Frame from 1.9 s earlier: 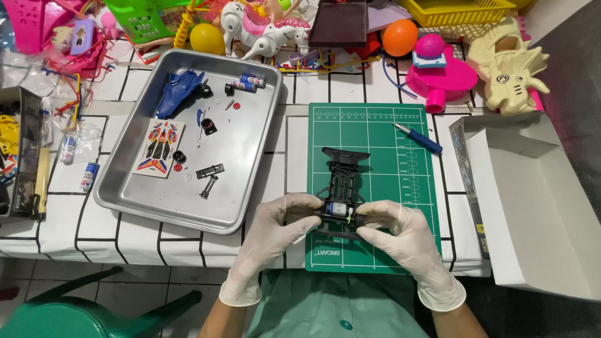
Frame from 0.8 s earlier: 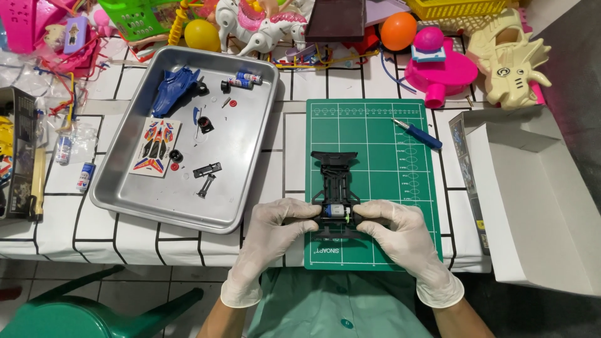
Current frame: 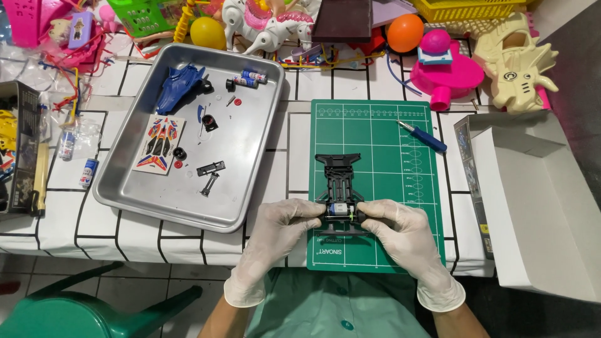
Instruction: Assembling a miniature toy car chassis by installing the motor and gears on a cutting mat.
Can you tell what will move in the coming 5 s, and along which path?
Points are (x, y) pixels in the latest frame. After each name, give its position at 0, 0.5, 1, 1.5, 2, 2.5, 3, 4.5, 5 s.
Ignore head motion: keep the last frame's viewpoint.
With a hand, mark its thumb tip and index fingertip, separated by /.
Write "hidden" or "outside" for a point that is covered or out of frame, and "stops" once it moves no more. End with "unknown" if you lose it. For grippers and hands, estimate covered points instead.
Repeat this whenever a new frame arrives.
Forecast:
left hand: (322, 221)/(325, 211) (319, 211)/(322, 197) (319, 217)/(322, 202) (318, 216)/(322, 200) (321, 219)/(322, 203) (320, 214)/(324, 195) (320, 216)/(323, 199) (317, 211)/(324, 196) (318, 209)/(324, 196)

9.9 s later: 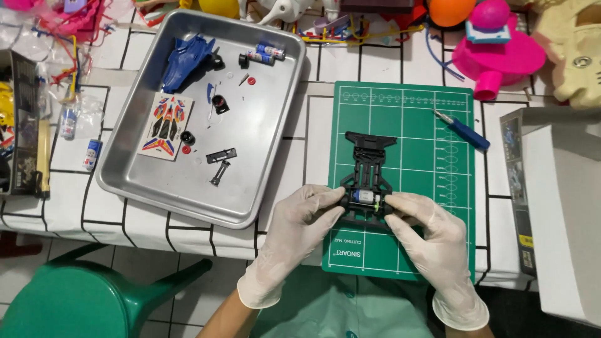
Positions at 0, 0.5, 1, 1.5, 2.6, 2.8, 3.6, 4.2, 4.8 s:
small black wheel: (188, 138) (188, 138) (188, 138) (188, 138) (188, 138) (188, 138) (189, 129) (440, 104) (420, 91)
thin metal axle: (210, 112) (210, 112) (210, 112) hidden (296, 131) hidden hidden (434, 104) (421, 106)
left hand: (343, 213)/(344, 190) (336, 208)/(342, 190) (310, 231)/(309, 219) (212, 116)/(212, 110) (278, 131)/(288, 128) (344, 139)/(334, 150) (191, 140)/(196, 124) (438, 114)/(445, 91) (420, 100)/(430, 74)
right hand: (389, 218)/(390, 201) (391, 219)/(393, 198) (390, 219)/(389, 199) (384, 218)/(382, 202) (379, 185)/(372, 152) (359, 170)/(352, 134) (400, 141)/(390, 134) (435, 101)/(430, 96) (423, 110)/(416, 115)

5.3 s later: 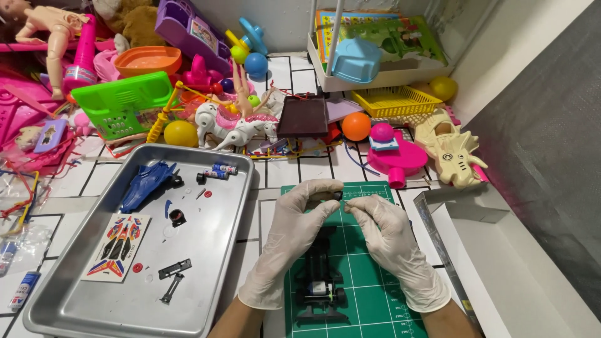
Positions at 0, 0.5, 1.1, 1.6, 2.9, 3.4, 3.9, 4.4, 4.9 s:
small black wheel: (336, 195) (339, 196) (338, 200) (341, 202) (344, 201) (344, 204) (349, 209) (344, 212) (341, 206)
left hand: (340, 204)/(342, 184) (343, 201)/(344, 182) (337, 200)/(342, 183) (337, 202)/(340, 194) (339, 201)/(341, 192) (341, 199)/(346, 187) (345, 212)/(347, 196) (345, 212)/(345, 197) (340, 208)/(347, 189)
right hand: (353, 205)/(344, 209) (352, 205)/(343, 210) (351, 206)/(342, 212) (351, 207)/(342, 212) (347, 202)/(337, 211) (342, 207)/(335, 222) (342, 211)/(336, 227) (343, 207)/(334, 222) (343, 207)/(335, 218)

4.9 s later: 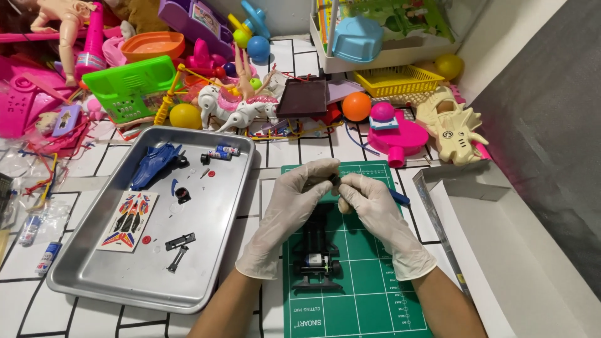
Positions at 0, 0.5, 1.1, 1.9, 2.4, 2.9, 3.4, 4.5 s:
left hand: (337, 184)/(344, 165) (336, 181)/(343, 168) (339, 178)/(335, 167) (338, 183)/(338, 180) (336, 176)/(334, 169) (335, 178)/(336, 172) (331, 180)/(332, 172) (335, 182)/(336, 176)

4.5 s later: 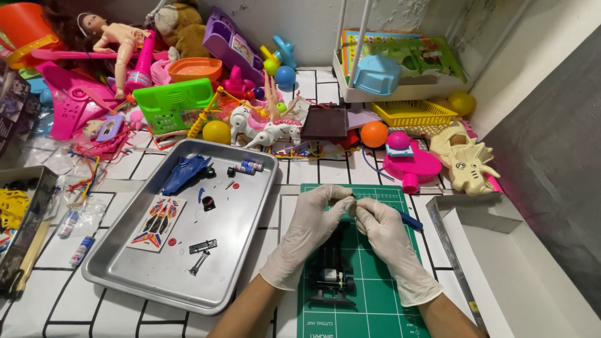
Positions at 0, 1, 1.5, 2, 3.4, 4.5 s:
black wheel with tire: (208, 202) (208, 202) (208, 202) (208, 202) hidden (319, 192)
left hand: (353, 201)/(355, 196) (348, 190)/(352, 183) (356, 198)/(352, 188) (353, 197)/(346, 185) (220, 195)/(212, 186) (314, 197)/(324, 178)
right hand: (358, 206)/(344, 212) (356, 207)/(346, 206) (359, 203)/(347, 208) (356, 204)/(346, 206) (360, 199)/(352, 195) (358, 204)/(349, 198)

